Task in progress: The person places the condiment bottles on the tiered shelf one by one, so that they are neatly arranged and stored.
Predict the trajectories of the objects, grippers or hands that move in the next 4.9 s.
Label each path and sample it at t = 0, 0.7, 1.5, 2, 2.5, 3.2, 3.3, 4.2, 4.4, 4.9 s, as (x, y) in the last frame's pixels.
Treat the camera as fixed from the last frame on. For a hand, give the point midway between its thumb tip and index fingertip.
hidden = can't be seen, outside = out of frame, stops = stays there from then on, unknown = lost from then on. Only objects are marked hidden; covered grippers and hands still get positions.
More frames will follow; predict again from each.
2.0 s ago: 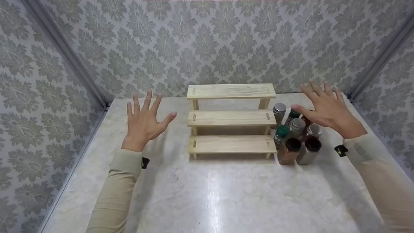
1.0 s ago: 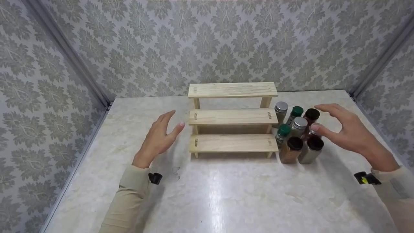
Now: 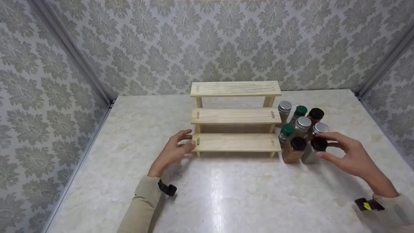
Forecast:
black-capped jar of gray-green spice: (314, 151) (314, 152) (326, 133) (307, 112) (255, 84) (219, 71) (216, 72) (207, 76) stops
right hand: (314, 143) (312, 145) (325, 125) (308, 102) (251, 74) (213, 61) (209, 62) (200, 65) (200, 65) (220, 67)

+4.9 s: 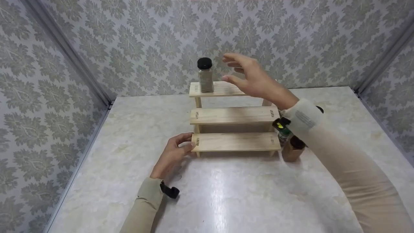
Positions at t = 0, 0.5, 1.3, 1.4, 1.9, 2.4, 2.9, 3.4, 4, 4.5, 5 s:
black-capped jar of orange spice: (292, 150) (292, 150) (292, 150) (292, 150) (293, 149) (293, 149) (298, 138) (291, 119) (261, 93) (240, 81) (229, 75)
right hand: (218, 67) (259, 93) (290, 134) (291, 136) (290, 142) (291, 141) (297, 130) (289, 110) (257, 84) (235, 71) (223, 64)

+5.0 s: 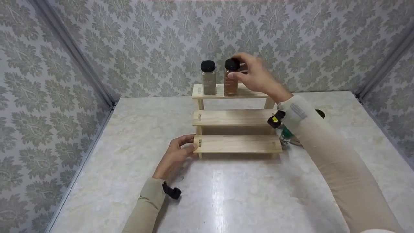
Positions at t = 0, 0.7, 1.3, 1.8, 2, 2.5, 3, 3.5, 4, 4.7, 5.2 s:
silver-capped jar of brown spice: (317, 137) (317, 137) (317, 137) (317, 137) (317, 137) (317, 137) (317, 137) (316, 137) (321, 133) (321, 110) (299, 91)
right hand: (226, 67) (222, 67) (249, 70) (284, 89) (297, 96) (313, 118) (314, 128) (314, 130) (321, 125) (321, 100) (299, 80)

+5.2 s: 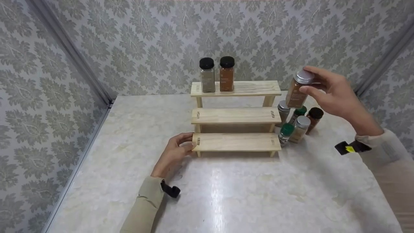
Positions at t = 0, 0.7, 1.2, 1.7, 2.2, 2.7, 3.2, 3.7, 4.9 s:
silver-capped jar of brown spice: (299, 89) (262, 78) (249, 74) stops
right hand: (298, 78) (259, 66) (246, 62) (244, 62) (255, 61) (278, 79) (293, 98) (299, 116) (298, 121)

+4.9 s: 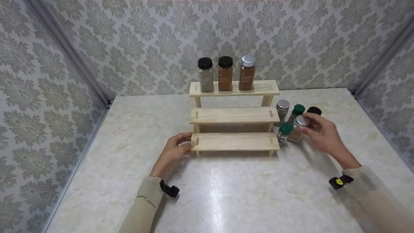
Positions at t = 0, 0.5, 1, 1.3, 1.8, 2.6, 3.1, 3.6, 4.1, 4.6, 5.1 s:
silver-capped jar of pale spice: (298, 129) (307, 120) (311, 103) (308, 95) (293, 84) (267, 74) stops
right hand: (297, 120) (306, 111) (311, 92) (309, 83) (293, 72) (264, 61) (262, 61) (264, 58) (279, 69) (287, 102) (284, 122)

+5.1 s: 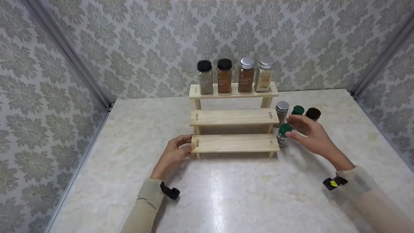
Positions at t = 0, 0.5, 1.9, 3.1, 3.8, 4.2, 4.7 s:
small green-capped spice bottle: (283, 135) (283, 135) (296, 122) (250, 101) (218, 101) (211, 104) (207, 106)
right hand: (283, 124) (280, 128) (293, 114) (247, 93) (213, 94) (206, 98) (201, 100)

